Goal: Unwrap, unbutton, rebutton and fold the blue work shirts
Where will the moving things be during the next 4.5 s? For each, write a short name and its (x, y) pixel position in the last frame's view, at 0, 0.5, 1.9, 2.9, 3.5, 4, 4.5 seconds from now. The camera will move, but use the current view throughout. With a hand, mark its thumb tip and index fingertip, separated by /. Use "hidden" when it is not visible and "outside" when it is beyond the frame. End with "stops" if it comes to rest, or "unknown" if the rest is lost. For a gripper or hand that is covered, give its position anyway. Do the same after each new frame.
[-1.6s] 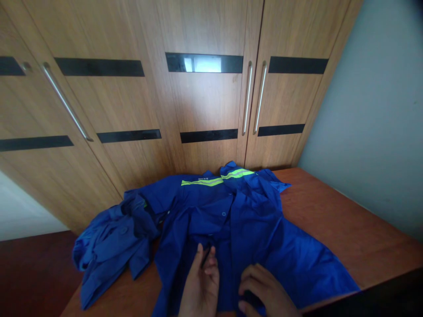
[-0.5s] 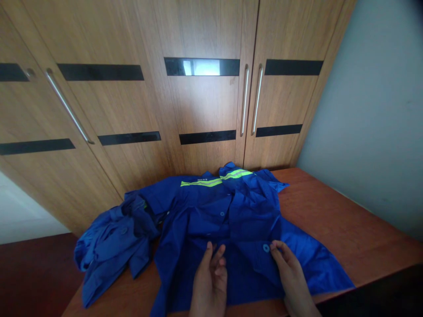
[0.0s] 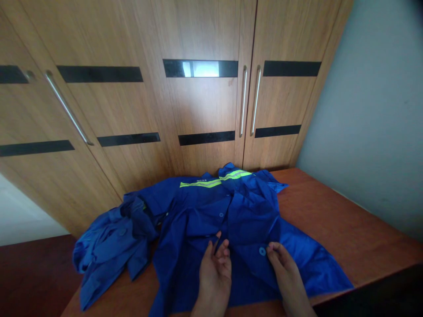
left hand: (217, 243)/(220, 236) (202, 274)/(198, 284) (219, 273)/(220, 284) (227, 272)/(227, 273) (222, 271)/(223, 279) (229, 275)/(228, 278) unknown
right hand: (266, 248)/(266, 250) (256, 241)/(257, 242) (228, 266)/(225, 268) (230, 264)/(228, 263) (232, 277)/(226, 272) (236, 265)/(233, 271) (240, 254)/(238, 267)

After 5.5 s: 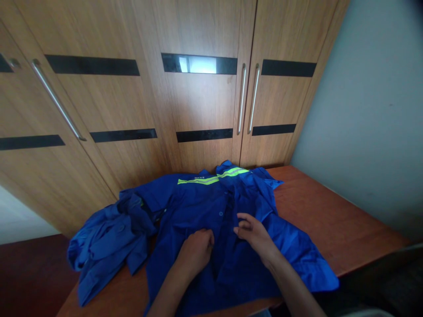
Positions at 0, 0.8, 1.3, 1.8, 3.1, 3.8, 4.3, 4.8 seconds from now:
left hand: (207, 246)/(213, 246) (225, 230)/(225, 231) (223, 231)/(226, 231) (221, 233)/(225, 234) (222, 232)/(228, 232) (224, 235)/(231, 235) (227, 233)/(231, 232) (228, 233)/(227, 233)
right hand: (234, 227)/(235, 217) (236, 229)/(233, 226) (238, 230)/(233, 228) (236, 231)/(233, 229) (232, 231)/(231, 231) (233, 233)/(229, 231) (235, 234)/(229, 232) (235, 234)/(230, 235)

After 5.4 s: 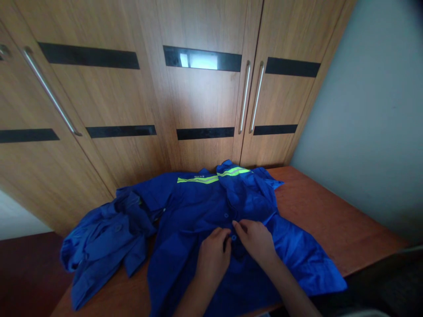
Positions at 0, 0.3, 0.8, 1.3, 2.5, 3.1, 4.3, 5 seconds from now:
left hand: (227, 240)/(234, 237) (224, 222)/(230, 221) (223, 217)/(225, 216) (222, 203)/(225, 204) (225, 209)/(230, 209) (226, 210)/(232, 210) (229, 208)/(231, 208) (222, 199)/(226, 199)
right hand: (236, 222)/(239, 234) (236, 214)/(234, 214) (233, 209)/(230, 209) (234, 208)/(231, 207) (232, 211)/(231, 208) (229, 215)/(228, 205) (236, 204)/(235, 210) (234, 192)/(231, 188)

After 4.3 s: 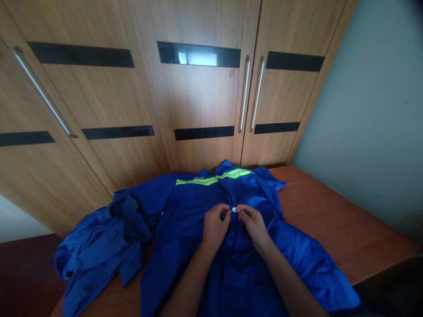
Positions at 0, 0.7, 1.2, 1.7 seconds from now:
left hand: (229, 212)/(232, 211) (222, 201)/(226, 201) (226, 201)/(227, 200) (216, 195)/(216, 195)
right hand: (237, 207)/(235, 214) (234, 194)/(231, 189) (235, 195)/(233, 194) (233, 196)/(232, 197)

